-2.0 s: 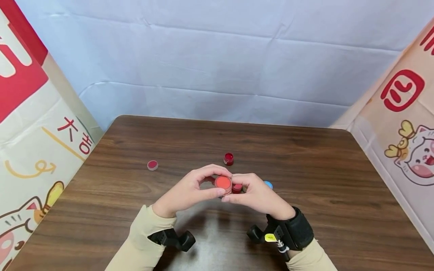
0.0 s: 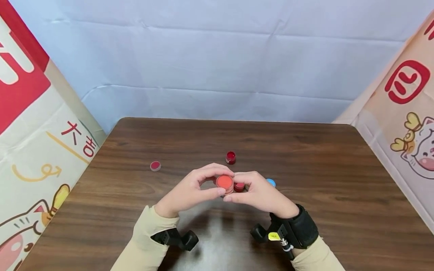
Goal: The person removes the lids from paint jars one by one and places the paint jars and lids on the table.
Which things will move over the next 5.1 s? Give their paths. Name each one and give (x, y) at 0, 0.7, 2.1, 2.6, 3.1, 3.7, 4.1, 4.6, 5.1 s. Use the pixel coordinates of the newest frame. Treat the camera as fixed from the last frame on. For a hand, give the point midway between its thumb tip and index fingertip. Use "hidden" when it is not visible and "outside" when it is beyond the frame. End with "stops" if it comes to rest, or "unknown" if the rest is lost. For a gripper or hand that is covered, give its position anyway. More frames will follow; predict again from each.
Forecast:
right hand: (229, 195) (229, 191) (228, 185) (228, 192) (226, 189) (228, 188) (228, 189) (228, 191) (227, 186)

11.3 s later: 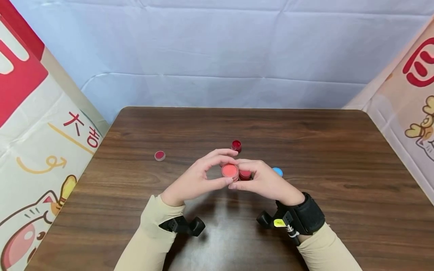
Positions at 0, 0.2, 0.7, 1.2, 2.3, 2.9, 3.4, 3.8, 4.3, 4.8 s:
orange paint jar lid: (229, 171) (229, 170) (229, 172) (229, 172) (209, 151) (173, 152) (173, 158) stops
orange paint jar: (231, 176) (231, 176) (231, 177) (231, 177) (232, 167) (252, 151) (251, 154) (254, 154) (252, 151) (249, 147)
left hand: (239, 173) (239, 175) (241, 174) (241, 172) (219, 152) (181, 151) (181, 156) (180, 157) (179, 158) (181, 153)
right hand: (233, 182) (232, 181) (234, 184) (233, 182) (235, 168) (255, 153) (254, 156) (257, 156) (257, 153) (254, 149)

